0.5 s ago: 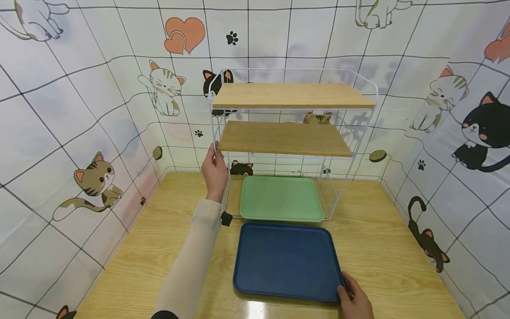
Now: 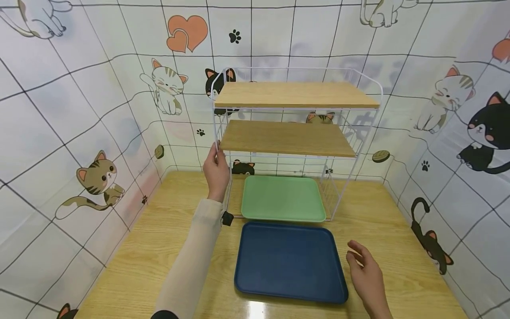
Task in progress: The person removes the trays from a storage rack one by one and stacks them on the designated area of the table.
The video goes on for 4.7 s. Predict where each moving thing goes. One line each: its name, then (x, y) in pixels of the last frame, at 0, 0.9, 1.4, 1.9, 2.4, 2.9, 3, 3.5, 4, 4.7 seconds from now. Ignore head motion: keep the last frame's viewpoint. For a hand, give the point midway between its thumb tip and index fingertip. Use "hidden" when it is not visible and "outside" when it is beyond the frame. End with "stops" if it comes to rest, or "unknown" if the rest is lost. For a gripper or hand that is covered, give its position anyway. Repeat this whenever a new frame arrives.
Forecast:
right hand: (353, 247) (342, 200) (332, 195) (328, 201) (324, 206) (330, 209) (331, 208) (326, 205) (322, 203) (327, 200)

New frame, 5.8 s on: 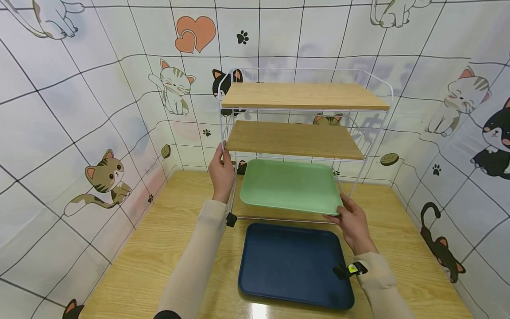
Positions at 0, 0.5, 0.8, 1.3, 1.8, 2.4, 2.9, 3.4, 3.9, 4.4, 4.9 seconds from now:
light green tray: (290, 186) (292, 189) (294, 193) (298, 199) (300, 211) (302, 230) (301, 241) (299, 252) (298, 259) stops
right hand: (345, 200) (350, 204) (353, 210) (360, 217) (364, 231) (368, 254) (365, 265) (360, 276) (359, 283) (358, 284) (357, 286)

